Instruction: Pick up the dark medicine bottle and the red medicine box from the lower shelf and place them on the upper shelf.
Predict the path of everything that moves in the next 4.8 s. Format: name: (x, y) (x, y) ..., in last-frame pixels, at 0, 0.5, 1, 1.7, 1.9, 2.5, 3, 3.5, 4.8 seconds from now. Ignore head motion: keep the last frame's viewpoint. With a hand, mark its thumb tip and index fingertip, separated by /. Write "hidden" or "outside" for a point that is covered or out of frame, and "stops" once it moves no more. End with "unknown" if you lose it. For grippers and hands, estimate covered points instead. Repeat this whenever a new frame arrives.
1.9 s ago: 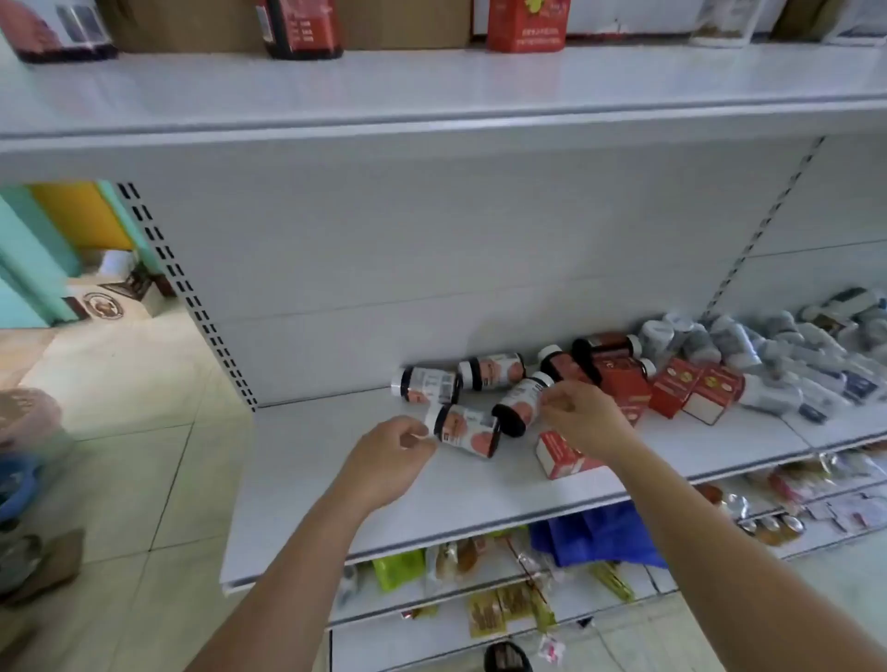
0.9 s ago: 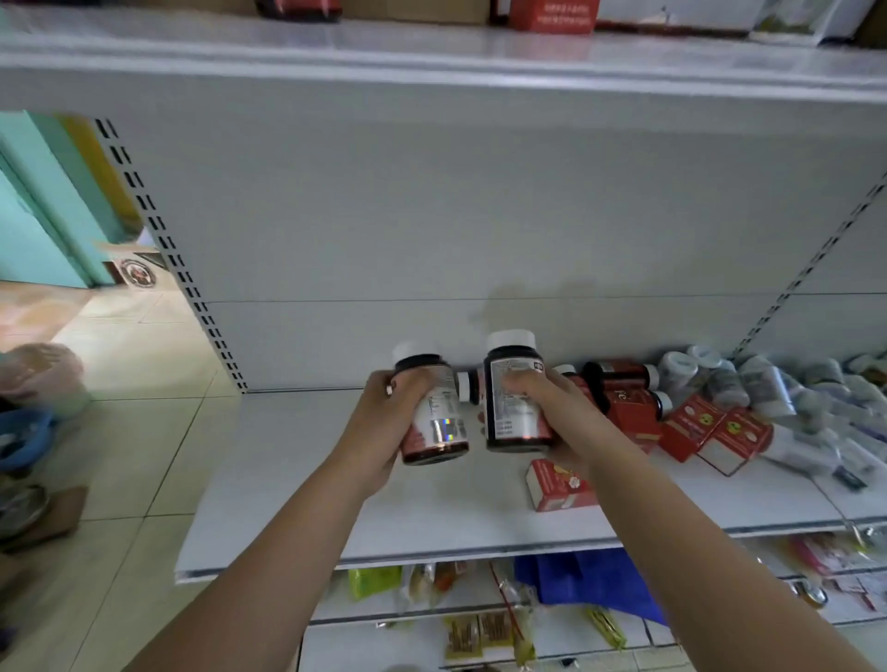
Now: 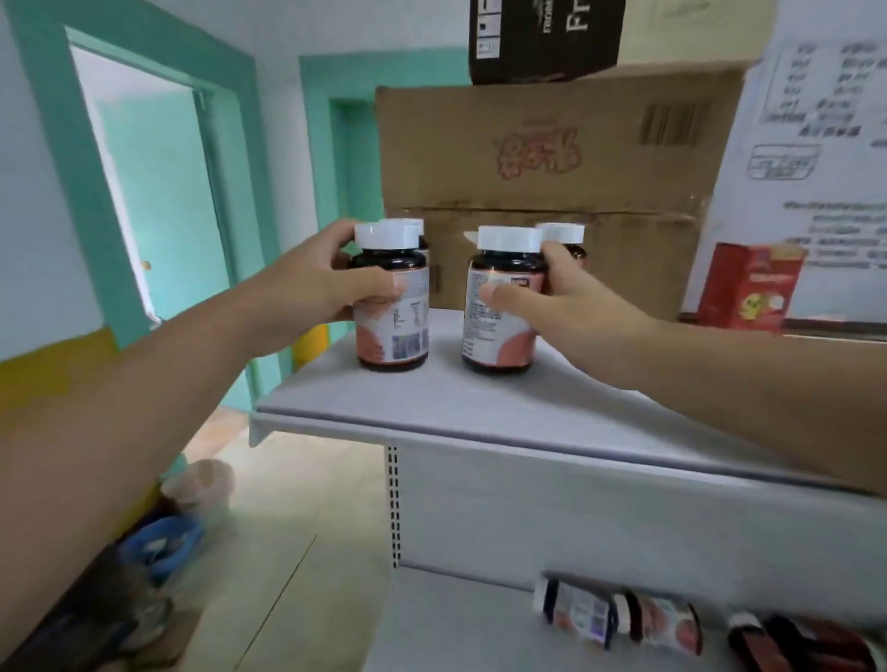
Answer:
dark bottle with pink and white label: (391, 298) (388, 281) (386, 279) (407, 290) stops
dark bottle with pink and white label: (502, 301) (460, 275) (453, 271) stops
dark bottle with pink and white label: (577, 610) (577, 610) (577, 610) (577, 610) (577, 610) (577, 610) (579, 614) outside (739, 295)
red medicine box: outside outside outside outside outside outside outside outside (825, 296)
left hand: (401, 290)/(397, 252) (397, 272)/(376, 244) (392, 270)/(373, 244) (455, 491)/(471, 394) outside/(586, 592) (582, 650)/(580, 603) (569, 624)/(556, 585) outside/(609, 649) (743, 296)/(731, 245)
right hand: (480, 291)/(496, 259) (442, 280)/(473, 251) (437, 284)/(467, 257) (784, 553)/(702, 454) outside outside outside outside (814, 305)/(812, 243)

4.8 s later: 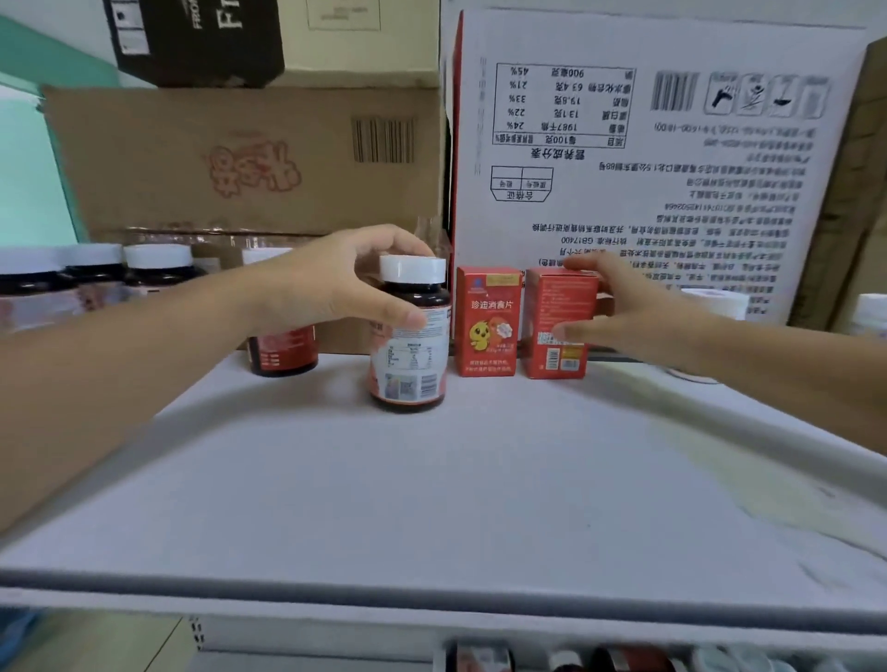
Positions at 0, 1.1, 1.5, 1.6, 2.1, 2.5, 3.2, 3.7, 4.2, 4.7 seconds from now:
dark bottle with pink and white label: (410, 333) (151, 336) (92, 328) (98, 327) (113, 324) stops
dark bottle with pink and white label: (478, 658) (478, 658) (478, 658) (478, 658) (478, 658) (478, 658) (478, 658) outside outside hidden
left hand: (423, 332)/(435, 273) (172, 330)/(182, 266) (108, 327)/(125, 262) (106, 321)/(134, 275) (113, 316)/(128, 248) outside/(135, 510) outside outside/(458, 640) outside unknown
right hand: (553, 333)/(556, 268) (313, 417)/(299, 384) (196, 448)/(180, 420) (194, 448)/(174, 422) (193, 447)/(183, 424) (248, 568)/(307, 483) outside outside outside unknown

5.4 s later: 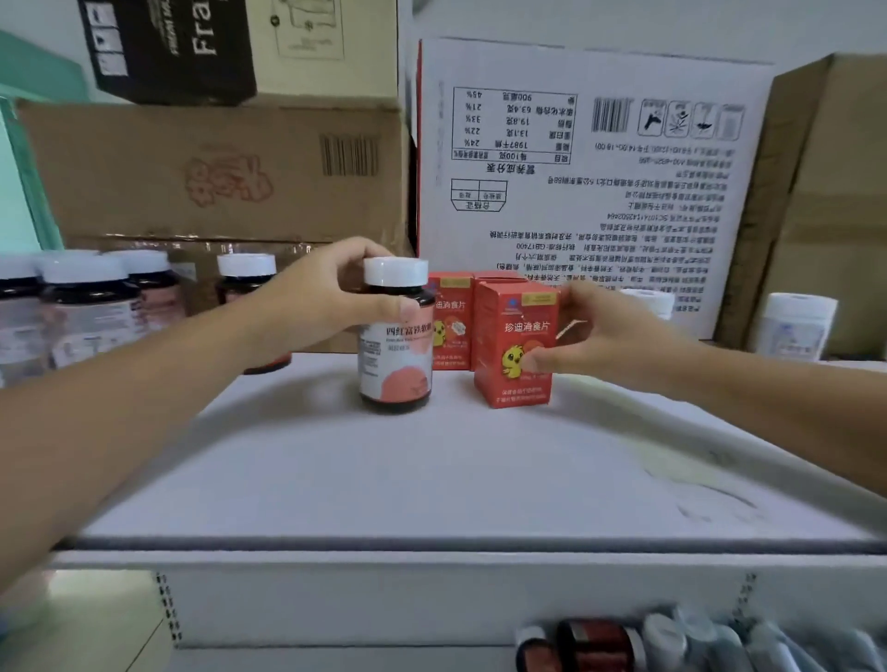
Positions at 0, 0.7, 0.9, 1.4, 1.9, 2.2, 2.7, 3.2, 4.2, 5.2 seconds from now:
dark bottle with pink and white label: (396, 334) (388, 338) (387, 339) (191, 316) (11, 341) (62, 344) (108, 341) (81, 320) stops
red medicine box: (516, 342) (509, 338) (508, 335) (505, 327) stops
dark bottle with red label: (536, 651) (536, 651) (536, 651) (536, 651) (536, 651) (536, 651) (536, 651) (536, 651) (536, 651) outside
left hand: (430, 323)/(410, 278) (411, 332)/(393, 281) (401, 327)/(392, 284) (148, 288)/(186, 241) outside outside/(8, 272) outside/(1, 244) outside/(16, 457) outside outside
right hand: (520, 369)/(531, 319) (493, 356)/(525, 315) (499, 352)/(538, 319) (274, 423)/(263, 398) (91, 440)/(88, 417) (89, 441)/(85, 419) (94, 433)/(109, 416) (393, 524)/(385, 483) outside outside

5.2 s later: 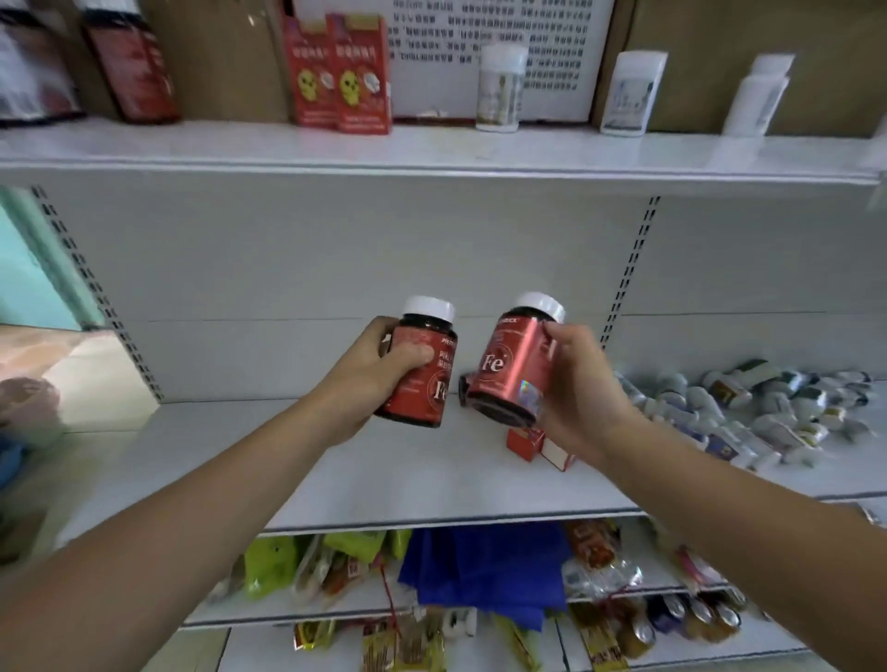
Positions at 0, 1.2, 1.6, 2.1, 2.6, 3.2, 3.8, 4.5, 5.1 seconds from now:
dark bottle with red label: (419, 363) (55, 43) (80, 58) (92, 62) (72, 45) stops
dark bottle with red label: (514, 360) (183, 44) (191, 63) (193, 64) (187, 56) stops
dark bottle with red label: (484, 383) (484, 383) (484, 383) (484, 383) (484, 383) (484, 383) (484, 383) (492, 392) (456, 373)
red medicine box: (525, 442) (525, 442) (525, 442) (525, 442) (525, 442) (525, 442) (525, 442) (521, 425) (576, 384)
left hand: (428, 350)/(419, 330) (66, 21)/outside (90, 43)/(59, 4) (104, 52)/(81, 14) (85, 85)/(94, 92) (179, 188)/(180, 157) (421, 430)/(423, 397) (493, 407)/(479, 380) (465, 387)/(468, 357)
right hand: (532, 333)/(498, 337) (133, 9)/outside (172, 79)/(211, 18) (177, 82)/(214, 26) (204, 111)/(206, 93) (508, 204)/(487, 177) (614, 455)/(605, 434) (511, 442)/(533, 393) (572, 371)/(574, 316)

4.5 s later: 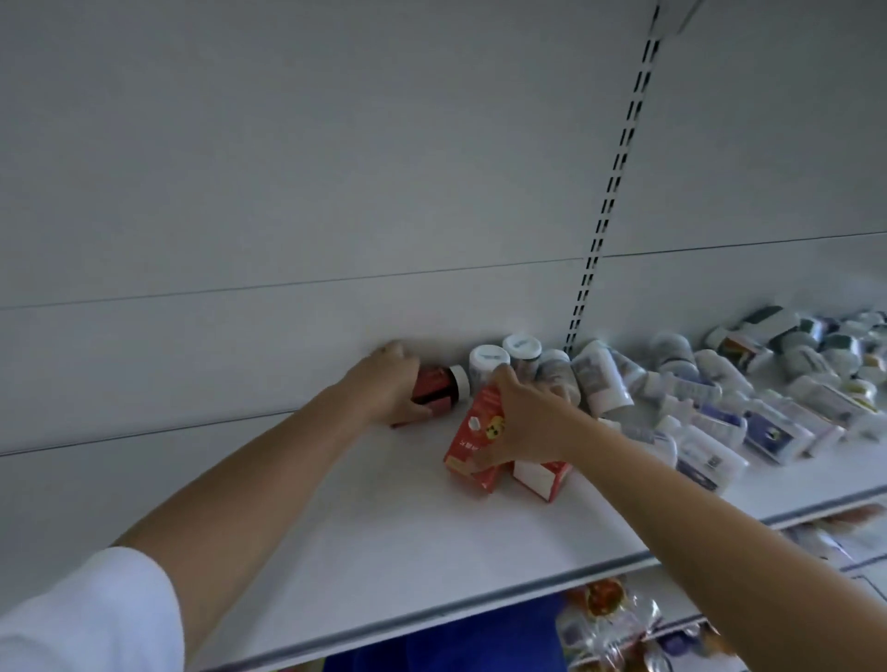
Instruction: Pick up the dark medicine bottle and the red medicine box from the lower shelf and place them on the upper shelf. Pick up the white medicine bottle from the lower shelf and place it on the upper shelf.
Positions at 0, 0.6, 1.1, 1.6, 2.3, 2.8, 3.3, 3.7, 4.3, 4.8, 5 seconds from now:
dark bottle with red label: (432, 391) (167, 345) hidden hidden hidden hidden outside outside outside stops
red medicine box: (478, 438) (679, 317) hidden hidden outside outside outside stops
left hand: (435, 413)/(413, 375) (72, 405)/(257, 294) unknown

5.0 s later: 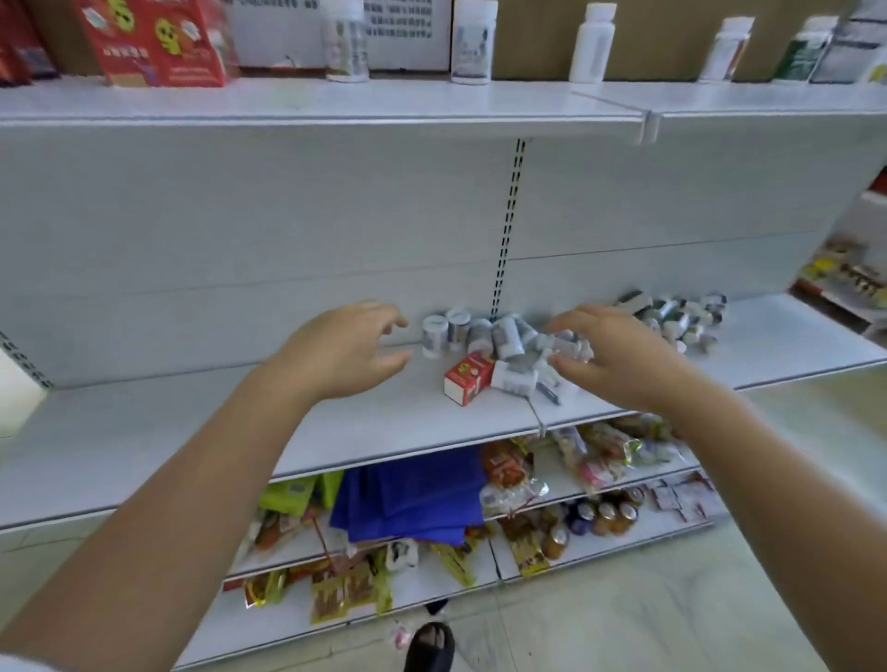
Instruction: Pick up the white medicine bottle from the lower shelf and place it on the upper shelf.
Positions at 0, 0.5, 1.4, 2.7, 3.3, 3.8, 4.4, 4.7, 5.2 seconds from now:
red medicine box: (468, 377) (472, 378) (429, 252) (90, 29) (74, 20) (98, 21) outside stops
white medicine bottle: (514, 378) (508, 377) (557, 231) outside outside outside outside (394, 43) (388, 43)
left hand: (406, 353)/(404, 324) (477, 381)/(467, 370) (434, 237)/(435, 222) (110, 24)/outside outside (132, 67)/(124, 18) (264, 30)/(259, 14) (337, 92)/(333, 86) (332, 89)/(335, 87)
right hand: (551, 356)/(544, 327) (512, 391)/(509, 358) (563, 199)/(508, 210) outside outside outside outside (391, 30)/(380, 19) (385, 59)/(374, 37)

